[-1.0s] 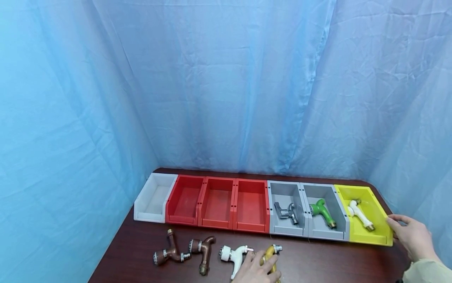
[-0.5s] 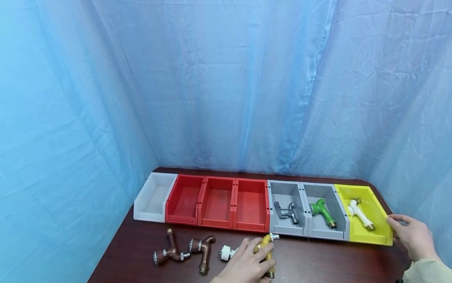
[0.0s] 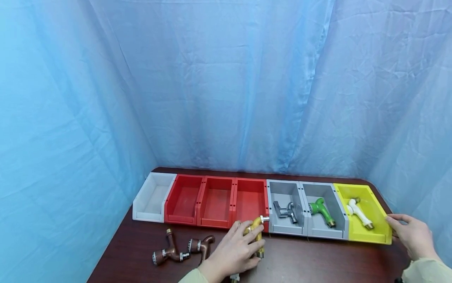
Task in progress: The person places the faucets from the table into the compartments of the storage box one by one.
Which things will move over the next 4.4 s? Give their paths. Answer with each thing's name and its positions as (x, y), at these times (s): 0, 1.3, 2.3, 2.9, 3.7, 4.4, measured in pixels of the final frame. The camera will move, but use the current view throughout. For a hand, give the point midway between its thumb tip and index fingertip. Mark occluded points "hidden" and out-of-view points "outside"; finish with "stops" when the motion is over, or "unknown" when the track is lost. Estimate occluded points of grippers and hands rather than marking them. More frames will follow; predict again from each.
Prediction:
yellow faucet: (256, 227) (252, 209) (253, 201) (253, 200) (252, 204) (253, 204)
left hand: (265, 252) (258, 229) (260, 219) (261, 217) (256, 220) (255, 234)

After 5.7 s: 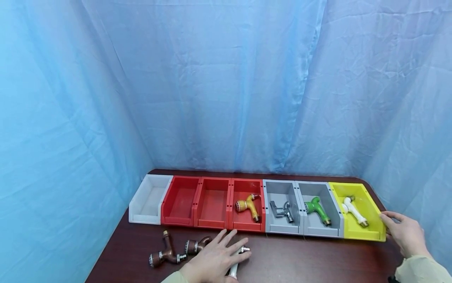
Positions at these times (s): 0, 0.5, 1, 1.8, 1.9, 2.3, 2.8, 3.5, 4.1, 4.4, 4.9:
white faucet: (234, 258) (234, 257) (234, 253) (235, 249) (235, 247) (233, 239) (230, 233) (222, 220) (217, 211) (216, 205) (214, 199)
left hand: (248, 267) (245, 275) (242, 276) (241, 272) (241, 271) (238, 263) (236, 256) (230, 240) (226, 230) (223, 224) (222, 215)

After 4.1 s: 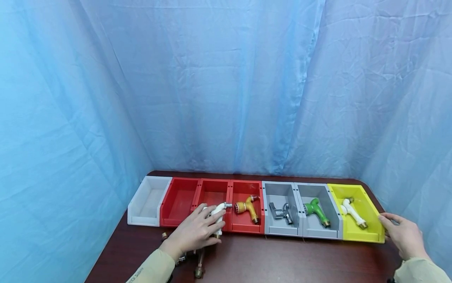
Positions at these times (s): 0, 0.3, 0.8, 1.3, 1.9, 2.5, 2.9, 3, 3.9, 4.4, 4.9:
white faucet: (216, 212) (215, 207) (213, 201) (213, 198) (214, 197) (215, 198) (217, 204) stops
left hand: (225, 232) (222, 226) (221, 217) (221, 213) (222, 211) (223, 212) (222, 212) (220, 214) (212, 222) (211, 226) (212, 231)

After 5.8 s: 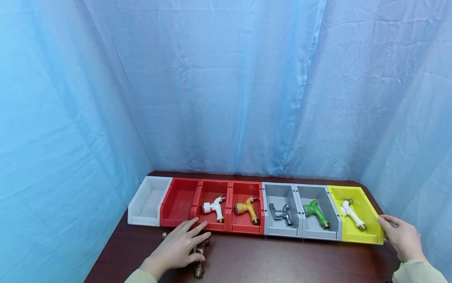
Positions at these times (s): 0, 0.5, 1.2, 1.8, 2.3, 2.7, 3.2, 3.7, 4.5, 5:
brown faucet with curved spout: (200, 252) (200, 252) (200, 252) (200, 251) (199, 251) (198, 248) (193, 237) (184, 223) (180, 213) (180, 208)
left hand: (210, 245) (209, 254) (211, 265) (210, 269) (209, 269) (208, 265) (201, 253) (192, 238) (188, 226) (188, 221)

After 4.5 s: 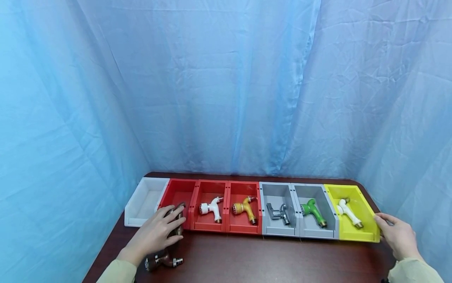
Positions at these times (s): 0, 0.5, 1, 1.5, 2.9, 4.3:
brown faucet with curved spout: (177, 214) (177, 209) (178, 207) (178, 203) (180, 199) (183, 205)
left hand: (186, 227) (185, 222) (186, 219) (185, 216) (188, 210) (182, 224)

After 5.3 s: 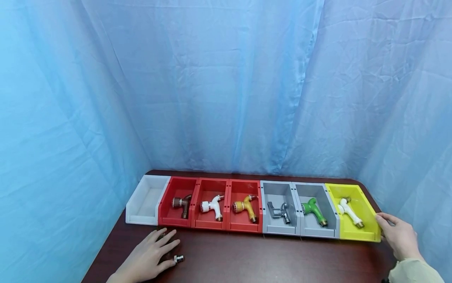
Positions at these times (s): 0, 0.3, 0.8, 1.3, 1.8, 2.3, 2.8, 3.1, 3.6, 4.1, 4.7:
brown faucet with silver nozzle: (165, 256) (165, 256) (163, 257) (160, 257) (159, 256) (157, 253) (151, 242) (148, 229) (149, 214) (151, 203) (152, 199)
left hand: (180, 252) (177, 258) (170, 260) (165, 261) (164, 261) (163, 258) (158, 244) (156, 232) (156, 216) (157, 206) (159, 202)

